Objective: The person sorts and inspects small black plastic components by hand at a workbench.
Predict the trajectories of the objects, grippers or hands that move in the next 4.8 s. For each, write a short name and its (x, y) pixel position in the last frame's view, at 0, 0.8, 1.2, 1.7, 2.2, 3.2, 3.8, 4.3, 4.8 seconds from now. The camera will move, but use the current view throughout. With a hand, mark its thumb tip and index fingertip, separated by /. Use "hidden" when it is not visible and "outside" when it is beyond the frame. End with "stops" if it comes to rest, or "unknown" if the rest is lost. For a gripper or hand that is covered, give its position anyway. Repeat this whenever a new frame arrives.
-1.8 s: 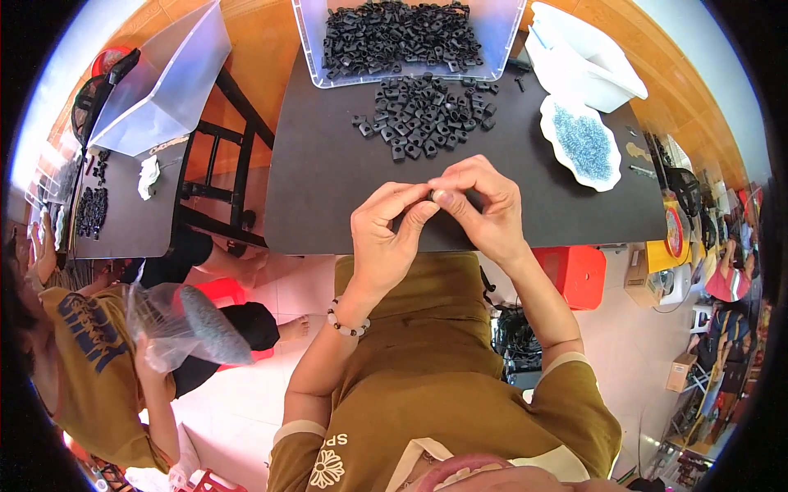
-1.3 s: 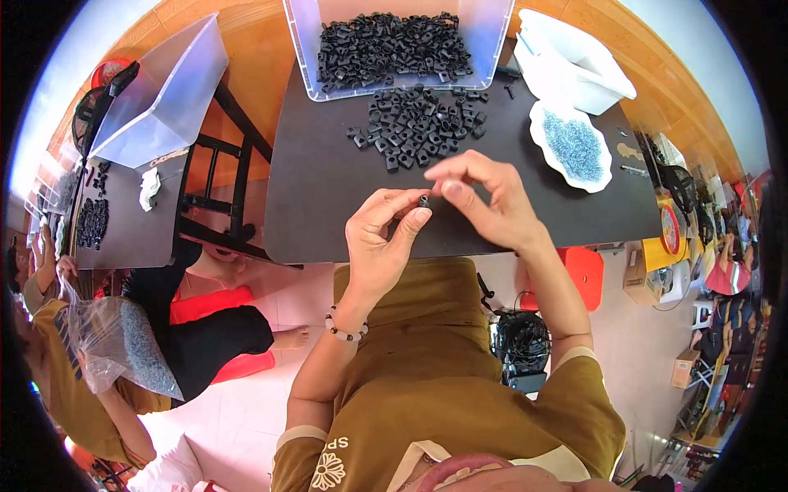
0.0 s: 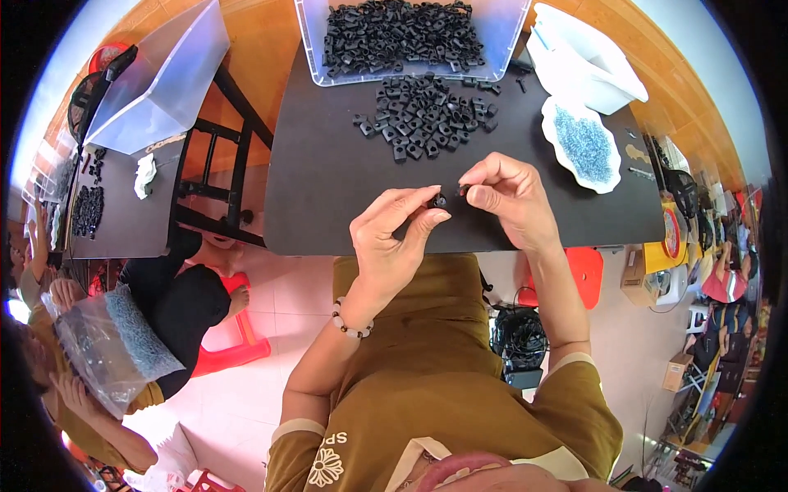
black plastic housing: (438, 202) (446, 213) (446, 215) (440, 207) (458, 208) (450, 202) hidden hidden hidden
black plastic plunger: (463, 191) (455, 210) (453, 212) (445, 205) (464, 207) (456, 200) hidden hidden hidden
left hand: (444, 212)/(436, 188) (445, 222)/(446, 202) (445, 221)/(446, 203) (439, 211)/(439, 196) (456, 216)/(455, 192) (452, 209)/(451, 188) (444, 207)/(450, 195) stops
right hand: (464, 194)/(462, 184) (458, 209)/(465, 212) (453, 215)/(462, 215) (446, 205)/(455, 206) (472, 187)/(442, 210) (459, 196)/(459, 202) (542, 57)/(541, 51) (470, 119)/(471, 115) (467, 121)/(471, 118)

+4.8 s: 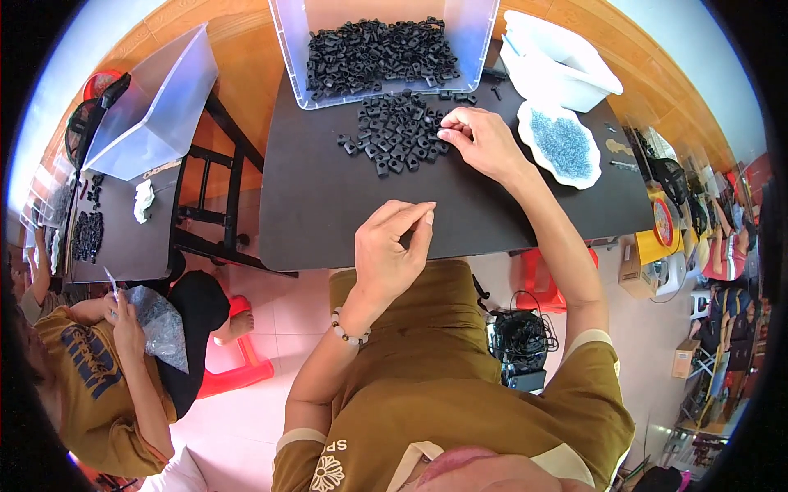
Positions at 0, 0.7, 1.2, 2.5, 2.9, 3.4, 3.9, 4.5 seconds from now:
left hand: (426, 215)/(430, 203) (498, 238)/(495, 191) (524, 267)/(521, 221) (398, 205)/(392, 185) (396, 202)/(392, 185) (401, 205)/(395, 187) (395, 201)/(389, 181) (400, 209)/(394, 189)
right hand: (446, 133)/(449, 129) (441, 123)/(439, 118) (445, 118)/(443, 117) (415, 147)/(418, 155) (428, 79)/(431, 80) (418, 78)/(413, 75) (410, 83)/(418, 81) (447, 181)/(444, 168)

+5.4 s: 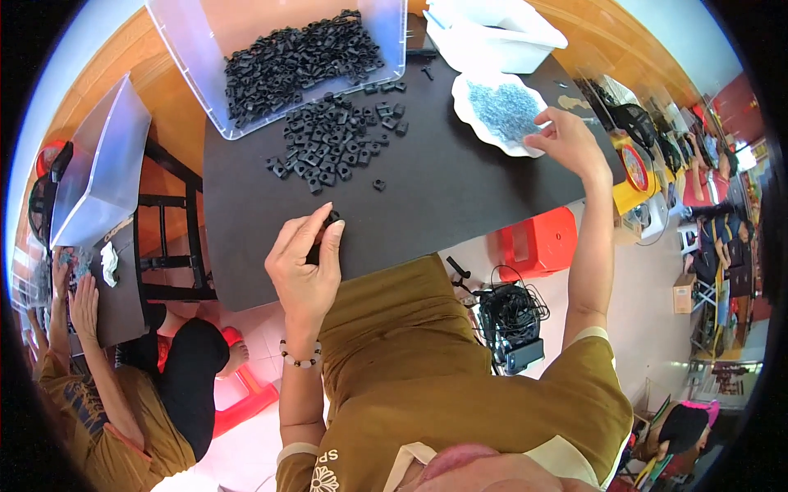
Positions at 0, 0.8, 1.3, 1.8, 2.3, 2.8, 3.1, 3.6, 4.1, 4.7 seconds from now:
black plastic plunger: (379, 186) (379, 186) (379, 186) (379, 186) (379, 186) (379, 186) (380, 184) (377, 187) (382, 189) (373, 204)
right hand: (533, 137)/(544, 125) (515, 90)/(515, 96) (485, 102)/(476, 111) (345, 206)/(344, 206) (344, 210)/(343, 204) (421, 157)/(420, 153) (394, 178)/(399, 169) (393, 189)/(390, 177) (402, 186)/(400, 175) (381, 204)/(381, 195)

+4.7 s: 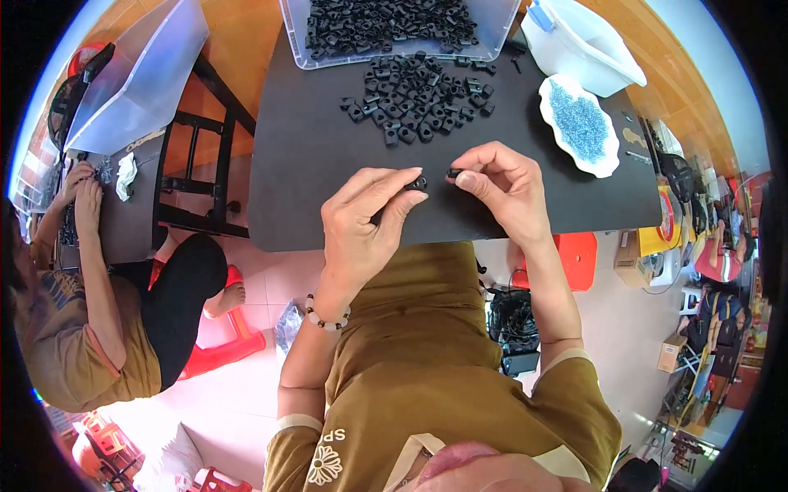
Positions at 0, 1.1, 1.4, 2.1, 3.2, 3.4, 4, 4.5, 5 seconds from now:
black plastic housing: (417, 183) (426, 193) (426, 197) hidden (443, 186) (438, 184) (441, 178) hidden hidden
black plastic plunger: (454, 173) (434, 192) (432, 197) hidden hidden (450, 184) (450, 177) hidden hidden
left hand: (418, 192)/(414, 168) (421, 201)/(426, 178) (418, 203)/(426, 182) (405, 192)/(413, 178) (440, 194)/(445, 170) (437, 193)/(438, 170) (435, 187)/(436, 167) (424, 185)/(432, 169) (425, 185)/(434, 169)
right hand: (455, 176)/(457, 167) (440, 191)/(444, 191) (434, 194)/(441, 194) (416, 188)/(432, 197) (453, 168)/(421, 194) (453, 165)/(420, 194) (452, 171)/(452, 177) (581, 17)/(579, 28) (488, 118)/(497, 105)

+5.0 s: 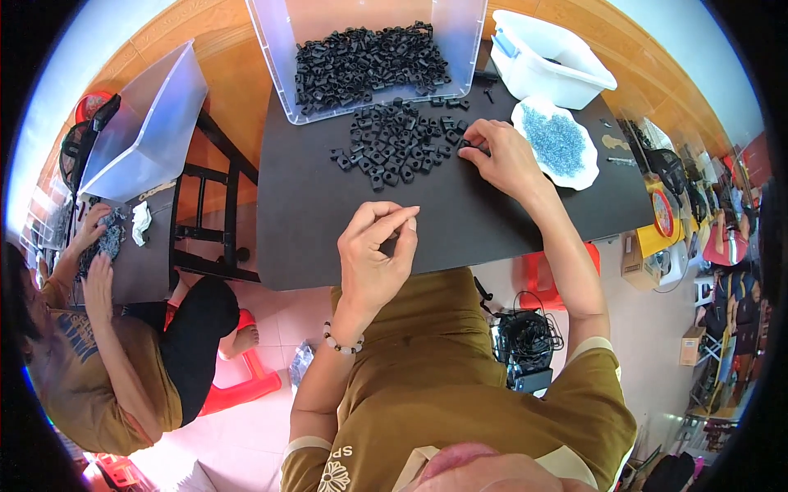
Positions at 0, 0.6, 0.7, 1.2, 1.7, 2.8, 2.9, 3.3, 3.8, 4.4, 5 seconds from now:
black plastic housing: (464, 145) (400, 207) (402, 208) (395, 209) (394, 215) (408, 214) (410, 217) (405, 215) (408, 216) (409, 218) (413, 223)
small metal spring: hidden hidden hidden hidden hidden (528, 130) (501, 146) (443, 180) (443, 183) (448, 182) (450, 182)
small metal spring: hidden hidden hidden hidden hidden hidden (502, 152) (439, 185) (439, 187) (444, 179) (443, 179)
left hand: (409, 222)/(415, 206) (401, 214)/(397, 195) (401, 212)/(399, 196) (389, 212)/(391, 192) (400, 218)/(394, 195) (408, 221)/(403, 199) (408, 223)/(404, 202) (410, 220)/(406, 202) (412, 222)/(408, 205) stops
right hand: (466, 152)/(473, 138) (414, 218)/(410, 196) (413, 221)/(408, 199) (544, 138)/(548, 128) (542, 141)/(546, 136) (534, 127)/(526, 127) (510, 140)/(500, 137) (455, 183)/(454, 167) (457, 186)/(456, 180) (459, 185)/(463, 185) (454, 183)/(458, 187)

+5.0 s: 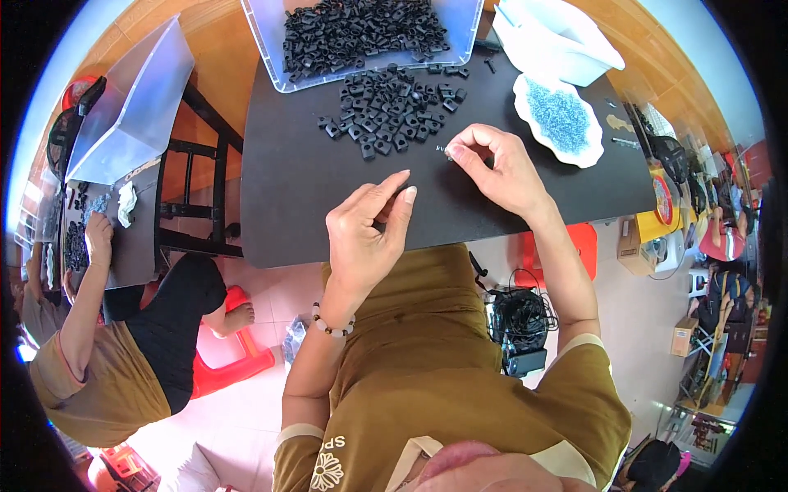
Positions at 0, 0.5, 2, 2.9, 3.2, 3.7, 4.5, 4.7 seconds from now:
small metal spring: (447, 153) (424, 196) hidden hidden hidden hidden hidden hidden
left hand: (412, 193)/(406, 172) (418, 207)/(413, 184) (422, 205)/(415, 184) (421, 206)/(416, 186) (421, 205)/(415, 185) (423, 198)/(414, 182) (426, 202)/(419, 186) (426, 203)/(419, 187)
right hand: (452, 153)/(456, 157) (441, 197)/(447, 196) (438, 97)/(436, 90) (443, 94)/(434, 89) (453, 94)/(449, 91) stops

